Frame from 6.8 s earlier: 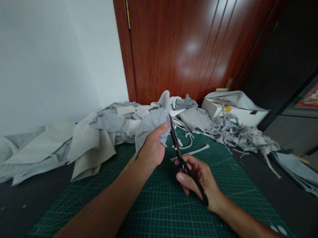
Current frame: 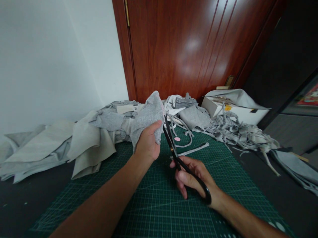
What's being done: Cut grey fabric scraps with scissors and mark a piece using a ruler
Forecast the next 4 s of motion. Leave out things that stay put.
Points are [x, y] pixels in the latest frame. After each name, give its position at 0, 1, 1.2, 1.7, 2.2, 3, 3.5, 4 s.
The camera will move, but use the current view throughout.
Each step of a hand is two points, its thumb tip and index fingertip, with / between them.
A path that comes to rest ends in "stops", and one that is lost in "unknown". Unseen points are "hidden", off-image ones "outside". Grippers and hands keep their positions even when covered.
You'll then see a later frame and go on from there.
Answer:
black tailor scissors: [175, 155] [178, 153] [179, 151] [182, 149] [182, 148] [182, 148] [178, 151] [177, 152]
heather grey fabric piece: [148, 121] [154, 125] [156, 127] [158, 127] [158, 127] [157, 127] [150, 131] [150, 131]
left hand: [164, 120]/[157, 110] [173, 125]/[174, 129] [176, 127]/[179, 133] [175, 127]/[180, 137] [177, 127]/[181, 138] [178, 128]/[182, 138] [170, 119]/[170, 118] [171, 121]/[172, 124]
right hand: [176, 174]/[172, 170] [179, 168]/[174, 165] [179, 166]/[175, 164] [180, 163]/[177, 162] [180, 162]/[178, 162] [176, 161]/[177, 161] [171, 167]/[174, 163] [171, 172]/[174, 166]

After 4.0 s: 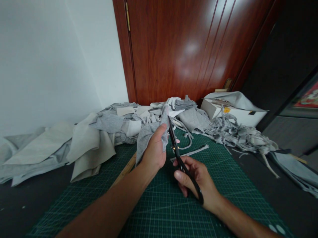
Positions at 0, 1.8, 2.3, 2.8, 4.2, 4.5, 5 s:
left hand: [171, 123]/[172, 126] [176, 128]/[179, 139] [177, 128]/[178, 132] unknown
right hand: [171, 174]/[174, 168] [175, 166]/[177, 166] [175, 165]/[176, 165] [172, 169]/[174, 168] [174, 174]/[175, 169] [173, 173]/[176, 169] [172, 171]/[174, 169]

